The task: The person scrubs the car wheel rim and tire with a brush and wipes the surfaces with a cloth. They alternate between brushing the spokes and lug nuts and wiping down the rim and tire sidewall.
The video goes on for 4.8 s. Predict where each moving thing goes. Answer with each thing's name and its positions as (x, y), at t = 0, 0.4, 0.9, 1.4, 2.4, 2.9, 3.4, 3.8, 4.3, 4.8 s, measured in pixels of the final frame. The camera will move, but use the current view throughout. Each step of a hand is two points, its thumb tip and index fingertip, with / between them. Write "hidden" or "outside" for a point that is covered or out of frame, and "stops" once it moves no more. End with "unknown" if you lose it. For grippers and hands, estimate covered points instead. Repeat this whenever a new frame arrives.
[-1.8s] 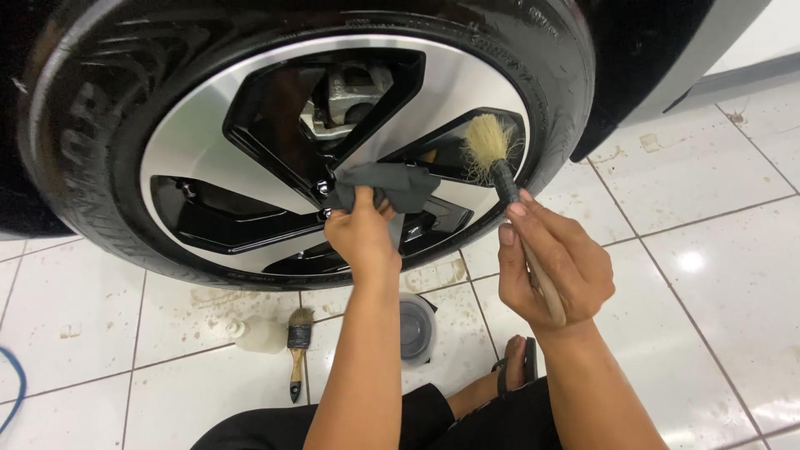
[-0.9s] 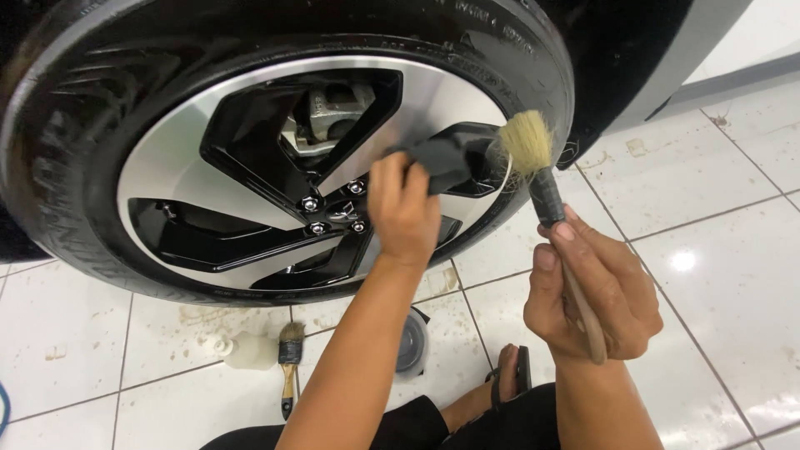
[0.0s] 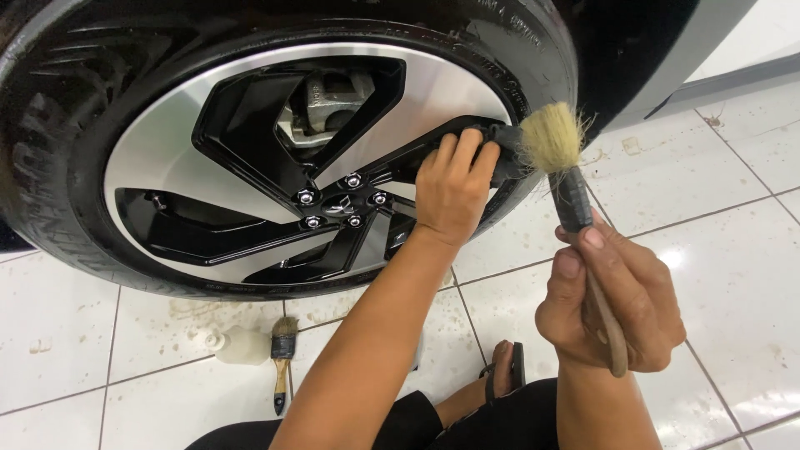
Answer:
dark gray cloth: (502, 150) (379, 193) (306, 307) (324, 300) (365, 189) (379, 184) (363, 185) (342, 137) (355, 141) (366, 194)
round wooden-handled brush with pale bristles: (579, 229) (545, 238) (374, 218) (382, 223) (447, 215) (455, 226) (454, 234) (477, 224) (474, 230) (465, 231)
left hand: (477, 137)/(485, 161) (359, 203)/(349, 196) (305, 305)/(298, 300) (330, 301)/(305, 285) (364, 185)/(354, 205) (355, 184)/(363, 194) (363, 191)/(349, 183) (357, 158)/(348, 146) (361, 167)/(351, 140) (361, 184)/(354, 185)
right hand: (575, 252)/(593, 242) (543, 254)/(556, 249) (372, 231)/(363, 217) (377, 232)/(370, 222) (444, 224)/(444, 222) (457, 238)/(459, 236) (456, 251)/(457, 247) (480, 239)/(486, 234) (474, 246)/(479, 240) (468, 243)/(468, 241)

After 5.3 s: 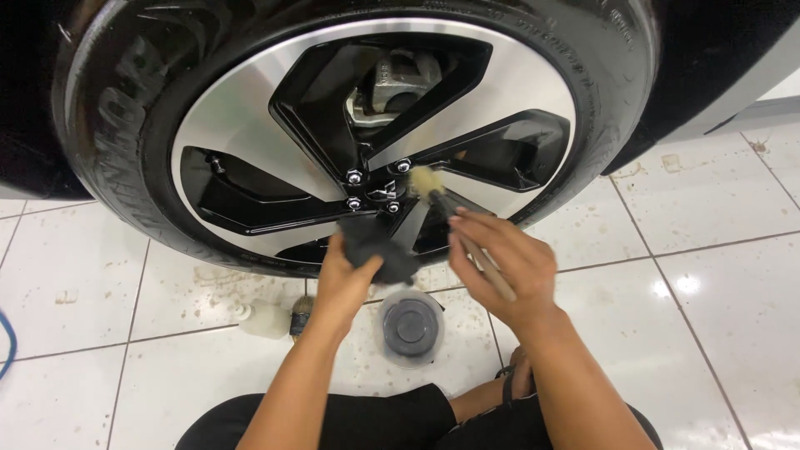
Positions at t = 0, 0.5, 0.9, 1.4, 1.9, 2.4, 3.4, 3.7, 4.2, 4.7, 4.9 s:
dark gray cloth: (375, 247) (352, 278) (364, 283) (422, 230) (441, 201) (420, 186) (386, 253) (406, 230) (422, 225) (354, 221) (355, 208)
round wooden-handled brush with pale bristles: (458, 225) (444, 229) (440, 227) (476, 222) (511, 224) (513, 227) (412, 238) (442, 228) (467, 235) (480, 236) (474, 236)
left hand: (383, 256)/(365, 234) (348, 283)/(346, 268) (358, 284)/(359, 274) (407, 226)/(409, 219) (421, 191)/(427, 190) (430, 193)/(423, 209) (385, 250)/(359, 241) (391, 225)/(389, 221) (400, 206)/(399, 214) (355, 223)/(340, 218) (361, 214)/(347, 214)
right hand: (450, 238)/(450, 229) (444, 235)/(436, 232) (435, 238)/(428, 233) (474, 235)/(470, 231) (513, 230)/(511, 234) (514, 234)/(511, 236) (410, 247)/(402, 242) (442, 243)/(434, 235) (471, 241)/(462, 239) (479, 246)/(476, 244) (474, 246)/(467, 245)

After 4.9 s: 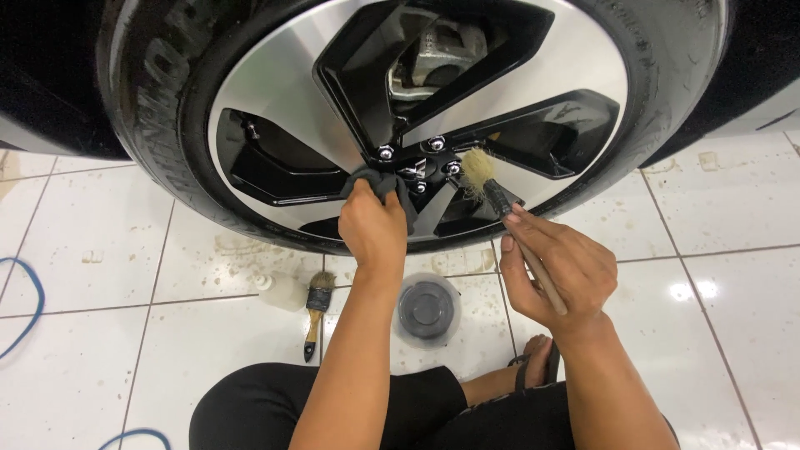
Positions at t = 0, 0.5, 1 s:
dark gray cloth: (380, 188) (411, 197) (374, 189)
left hand: (386, 194)/(371, 193) (381, 188)/(395, 189) (384, 192)/(375, 193)

